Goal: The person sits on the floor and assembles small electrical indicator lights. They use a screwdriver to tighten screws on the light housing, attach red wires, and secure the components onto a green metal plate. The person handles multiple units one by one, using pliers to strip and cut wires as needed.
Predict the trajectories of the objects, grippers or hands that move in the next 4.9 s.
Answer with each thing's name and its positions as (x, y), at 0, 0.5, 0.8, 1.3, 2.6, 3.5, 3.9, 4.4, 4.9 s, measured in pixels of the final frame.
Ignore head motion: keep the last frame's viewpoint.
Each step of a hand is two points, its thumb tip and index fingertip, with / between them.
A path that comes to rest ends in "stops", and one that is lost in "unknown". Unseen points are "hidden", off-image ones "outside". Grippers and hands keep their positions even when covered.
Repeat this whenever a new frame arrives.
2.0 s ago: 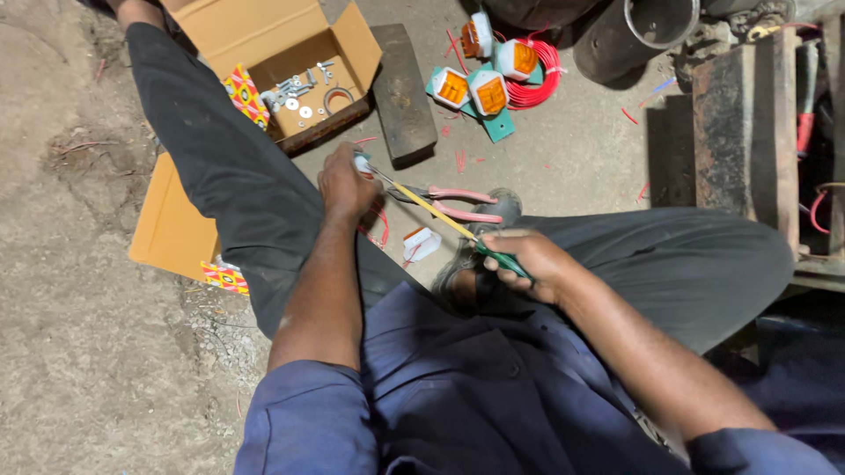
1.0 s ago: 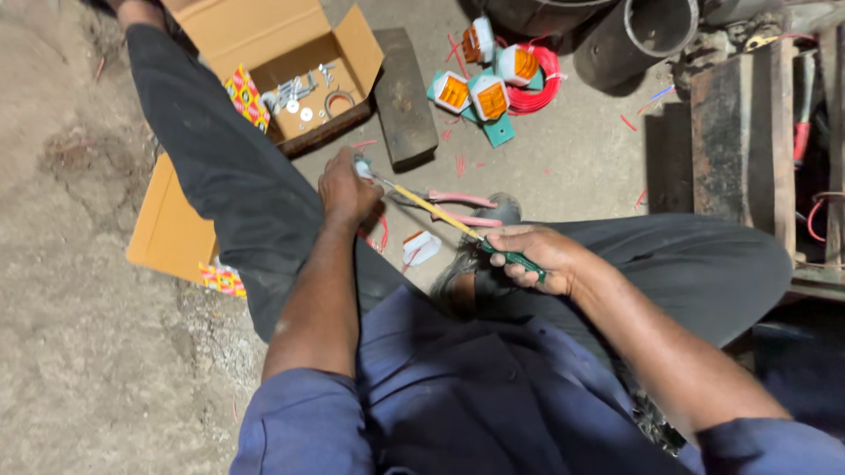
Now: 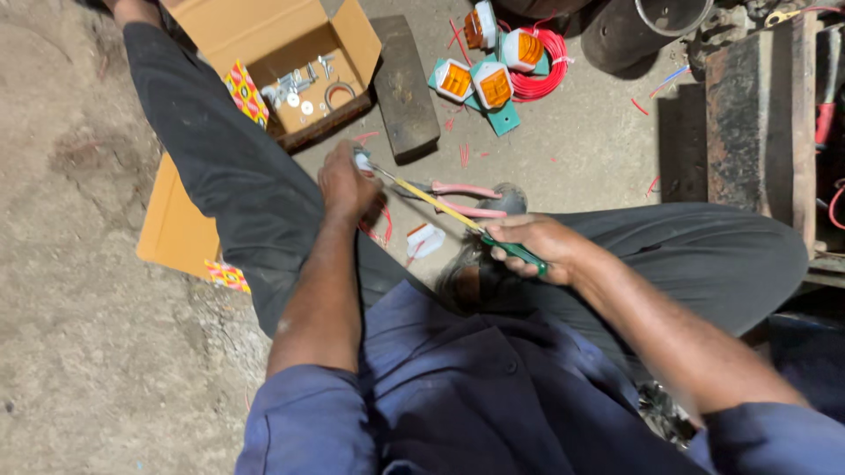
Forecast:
green-handled yellow screwdriver: (461, 219) (459, 216) (455, 197) (516, 158) (532, 167) stops
indicator light on green plate: (363, 166) (359, 163) (356, 162) (359, 190) (431, 189) (451, 179) (452, 183) (444, 189) (441, 196)
small white plastic wrapper: (425, 240) (425, 240) (425, 240) (425, 240) (425, 240) (163, 161) (252, 241) hidden hidden
left hand: (374, 175)/(355, 150) (376, 174)/(354, 147) (374, 173)/(349, 147) (379, 172)/(344, 154) (414, 196)/(407, 177) (183, 181)/(152, 178) (258, 239)/(243, 235) (236, 226)/(246, 217) (161, 180)/(148, 169)
right hand: (487, 229)/(479, 234) (492, 227)/(479, 220) (494, 234)/(485, 209) (563, 170)/(556, 157) (436, 203)/(440, 161) (459, 179)/(463, 154) (461, 183)/(464, 155) (451, 188)/(455, 163) (449, 195)/(450, 169)

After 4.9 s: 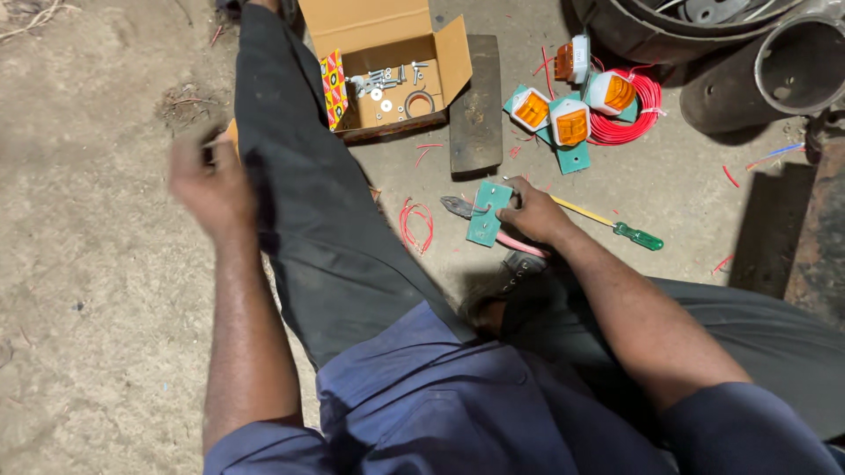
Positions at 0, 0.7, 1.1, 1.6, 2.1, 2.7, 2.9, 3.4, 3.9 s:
indicator light on green plate: (490, 212) (485, 219) (478, 225) (471, 218) (480, 221) (465, 231) (469, 224) (469, 199) (468, 197)
small loop of red wire: (416, 226) (416, 226) (416, 226) (425, 229) (429, 232) (433, 226) (431, 219) (432, 212) (432, 208)
open cardboard box of screws and washers: (387, 79) (390, 94) (383, 107) stops
left hand: (238, 145)/(230, 133) (393, 143)/(393, 145) (420, 171)/(419, 160) (409, 198)/(407, 198) (435, 208)/(420, 209) (440, 213)/(431, 213) (437, 205)/(426, 202) (461, 199)/(456, 199) (458, 193)/(453, 197)
right hand: (498, 215)/(505, 189) (494, 236)/(500, 196) (492, 233)/(486, 197) (481, 225)/(487, 191) (488, 226)/(493, 193) (478, 230)/(469, 201) (479, 219)/(468, 190) (478, 192)/(477, 168) (480, 180)/(480, 180)

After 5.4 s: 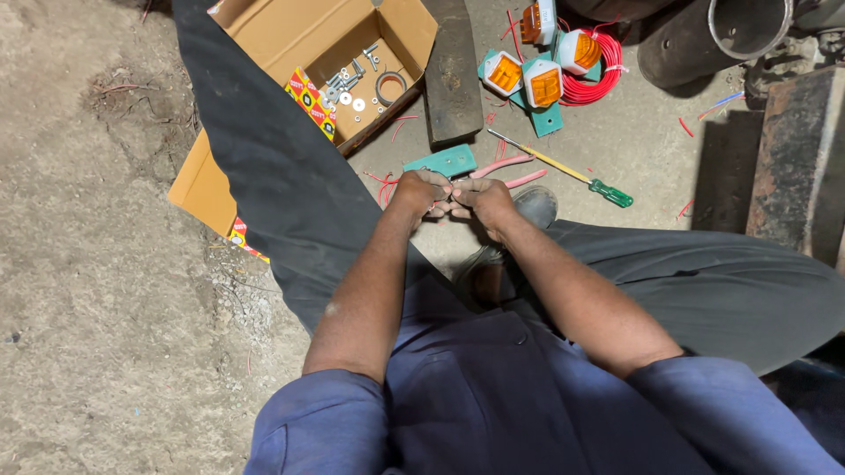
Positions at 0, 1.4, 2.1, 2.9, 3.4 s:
right hand: (450, 186)/(444, 184) (455, 187)/(451, 185) (455, 189)/(454, 192) (464, 181)/(463, 179) (434, 185)/(438, 183)

